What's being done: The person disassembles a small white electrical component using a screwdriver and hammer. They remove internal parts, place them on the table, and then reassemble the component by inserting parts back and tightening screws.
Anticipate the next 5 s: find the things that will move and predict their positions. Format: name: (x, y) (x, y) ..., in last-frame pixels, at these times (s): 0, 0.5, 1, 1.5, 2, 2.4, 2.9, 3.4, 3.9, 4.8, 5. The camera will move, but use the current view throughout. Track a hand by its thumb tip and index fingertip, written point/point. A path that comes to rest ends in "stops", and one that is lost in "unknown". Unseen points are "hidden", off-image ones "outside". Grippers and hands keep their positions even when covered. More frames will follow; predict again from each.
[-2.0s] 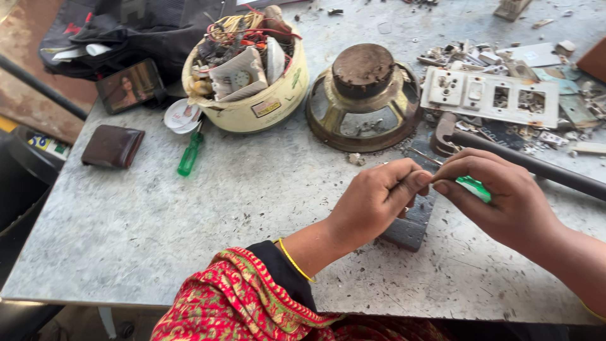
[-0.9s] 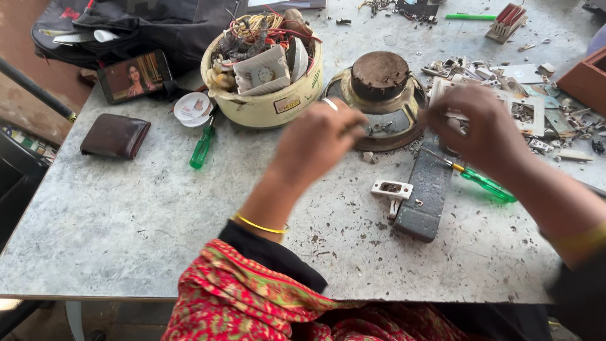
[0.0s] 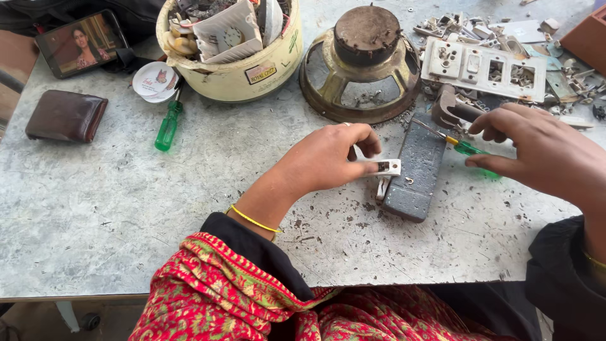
small white electrical switch: (381, 168) (388, 153) (394, 160) (405, 156) (406, 156) (405, 155) (406, 155) (403, 154) (406, 152) (394, 146) (393, 140)
green screwdriver with yellow collar: (460, 146) (469, 137) (472, 157) (488, 172) (480, 183) (480, 183) (480, 183) (480, 183) (480, 183) (478, 191) (486, 190)
claw hammer with dark handle: (478, 116) (478, 116) (478, 116) (478, 116) (520, 127) (504, 123) (503, 117) (495, 157) (508, 132) stops
left hand: (371, 170)/(370, 154) (372, 156)/(384, 145) (388, 175)/(391, 151) (402, 167)/(404, 142) (392, 166)/(399, 143) (393, 165)/(396, 145) (390, 169)/(394, 148) (392, 167)/(396, 145) (390, 165)/(393, 143) (382, 150)/(386, 139) (375, 144)/(377, 135)
right hand: (465, 162)/(477, 134) (474, 153)/(473, 135) (483, 173)/(480, 154) (492, 183)/(483, 166) (475, 129)/(479, 103) (492, 148)/(492, 125) (477, 144)/(472, 119) (480, 168)/(468, 154) (478, 153)/(475, 135) (487, 205)/(479, 185) (505, 203)/(504, 186)

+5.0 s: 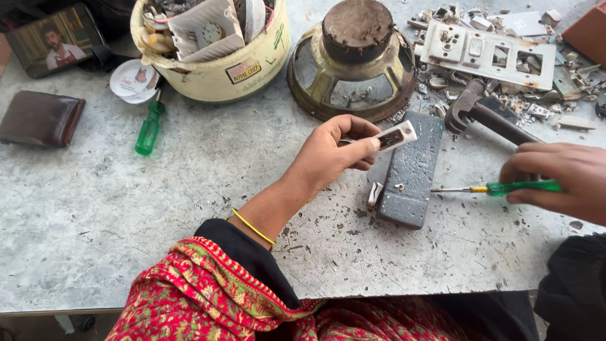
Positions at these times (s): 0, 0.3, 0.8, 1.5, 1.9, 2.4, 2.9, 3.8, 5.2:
small white electrical switch: (393, 138) (379, 130) (330, 121) (347, 137) (343, 141) (338, 145) (334, 147) (322, 139) (348, 134)
green screwdriver with yellow collar: (490, 189) (515, 160) (437, 154) (413, 166) (404, 173) (400, 171) (394, 175) (376, 181) (403, 167)
left hand: (374, 143)/(377, 133) (360, 138)/(366, 128) (321, 98)/(347, 87) (331, 95)/(370, 97) (370, 111)/(379, 137) (308, 94)/(349, 112) (305, 96)/(343, 110) (285, 88)/(312, 109) (325, 67)/(379, 63)
right hand: (510, 203)/(508, 186) (531, 171)/(530, 154) (450, 176)/(432, 142) (432, 194)/(396, 162) (435, 201)/(394, 169) (415, 192)/(382, 162) (403, 192)/(377, 164) (394, 189)/(361, 166) (402, 189)/(379, 152)

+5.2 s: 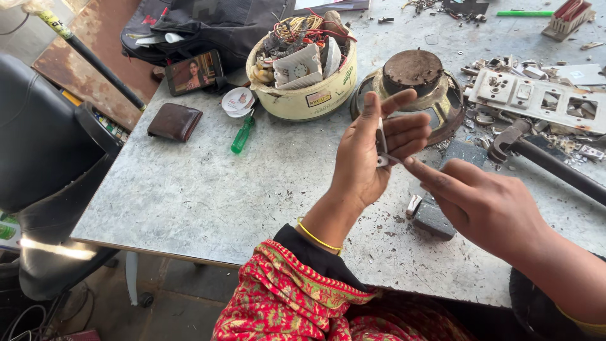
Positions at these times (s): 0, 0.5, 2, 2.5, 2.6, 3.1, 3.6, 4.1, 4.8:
small white electrical switch: (382, 143) (369, 148) hidden (451, 129) (452, 133) (451, 138) (391, 136) (380, 136) (369, 152)
green screwdriver with yellow collar: (426, 175) (404, 185) (444, 169) (472, 147) (471, 149) (476, 146) (439, 160) (434, 167) (403, 177)
left hand: (368, 94)/(410, 94) (335, 100)/(373, 79) (421, 125)/(458, 135) (448, 144)/(457, 138) (445, 144)/(455, 129) (447, 142)/(458, 138) (370, 109)/(385, 108) (354, 110)/(379, 110) (329, 110)/(349, 125)
right hand: (426, 195)/(406, 160) (403, 200)/(397, 167) (432, 183)/(437, 159) (461, 154)/(463, 133) (459, 156)/(461, 137) (462, 159)/(468, 141) (440, 181)/(428, 146) (434, 186)/(419, 148) (410, 194)/(393, 155)

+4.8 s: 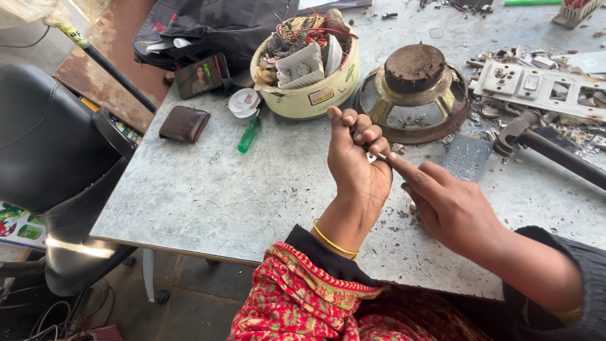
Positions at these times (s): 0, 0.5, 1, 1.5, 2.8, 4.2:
small white electrical switch: (367, 151) (381, 143) (395, 148) (407, 152) (424, 151) (381, 150)
green screwdriver with yellow collar: (401, 174) (410, 174) (430, 175) (447, 149) (445, 157) (429, 165)
left hand: (328, 110)/(347, 124) (342, 106)/(369, 119) (425, 124)/(419, 136) (404, 129)/(423, 121) (435, 173)/(450, 132) (370, 150)/(386, 140)
right hand: (409, 192)/(391, 153) (415, 186)/(401, 158) (431, 188)/(415, 156) (427, 171)/(442, 140) (434, 171)/(436, 143) (430, 183)/(410, 148)

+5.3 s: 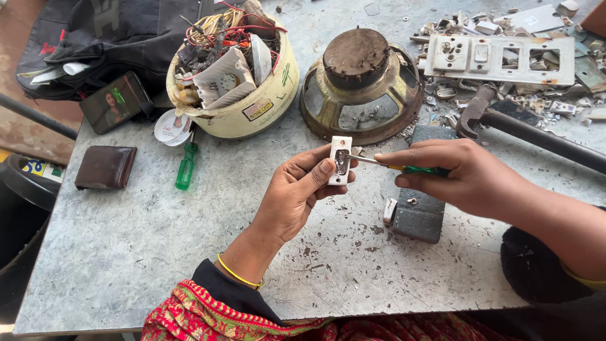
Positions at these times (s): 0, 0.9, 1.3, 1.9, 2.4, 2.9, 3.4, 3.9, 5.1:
small white electrical switch: (340, 161) (364, 183) (366, 182) (378, 191) (371, 200) (370, 189) (374, 193) (362, 179) (352, 191)
green screwdriver with yellow collar: (403, 170) (396, 177) (393, 180) (403, 185) (397, 186) (410, 181) (411, 190) (408, 167) (416, 186)
left hand: (326, 163)/(342, 146) (351, 180)/(361, 169) (359, 187)/(362, 172) (374, 208)/(378, 178) (369, 210)/(379, 190) (357, 196)/(372, 175) (375, 217)/(371, 188) (372, 198)/(360, 168) (361, 207)/(359, 182)
right hand: (397, 186)/(371, 157) (375, 207)/(385, 166) (381, 202)/(369, 157) (399, 204)/(387, 168) (386, 207)/(372, 174) (392, 206)/(396, 172) (391, 202)/(407, 194) (395, 190)/(389, 168) (421, 205)/(397, 187)

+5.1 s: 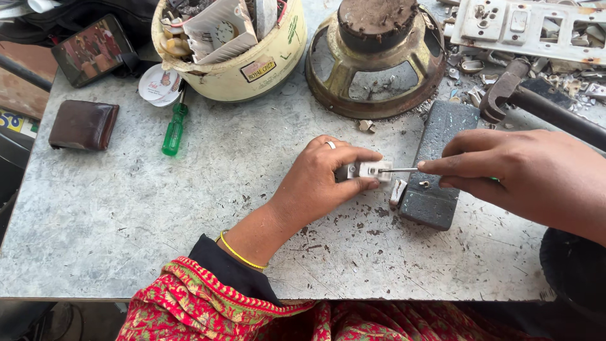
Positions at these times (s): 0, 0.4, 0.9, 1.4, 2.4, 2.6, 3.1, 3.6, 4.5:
small white electrical switch: (369, 171) (368, 158) (347, 162) (338, 161) (333, 160) (331, 160) (337, 164) (345, 164) (398, 143)
green screwdriver with yellow collar: (440, 170) (440, 163) (403, 186) (388, 184) (381, 182) (385, 181) (386, 182) (389, 186) (462, 131)
left hand: (378, 189)/(378, 161) (368, 176)/(371, 145) (330, 122)/(349, 133) (307, 114)/(333, 136) (283, 120)/(323, 135) (281, 118)/(325, 135) (288, 118)/(330, 139) (303, 126)/(341, 139) (395, 164)/(396, 119)
right hand: (445, 192)/(418, 170) (447, 184)/(417, 157) (403, 211)/(372, 166) (405, 219)/(366, 172) (395, 213)/(366, 170) (402, 213)/(368, 169) (407, 217)/(369, 171) (406, 217)/(370, 167) (434, 158)/(425, 110)

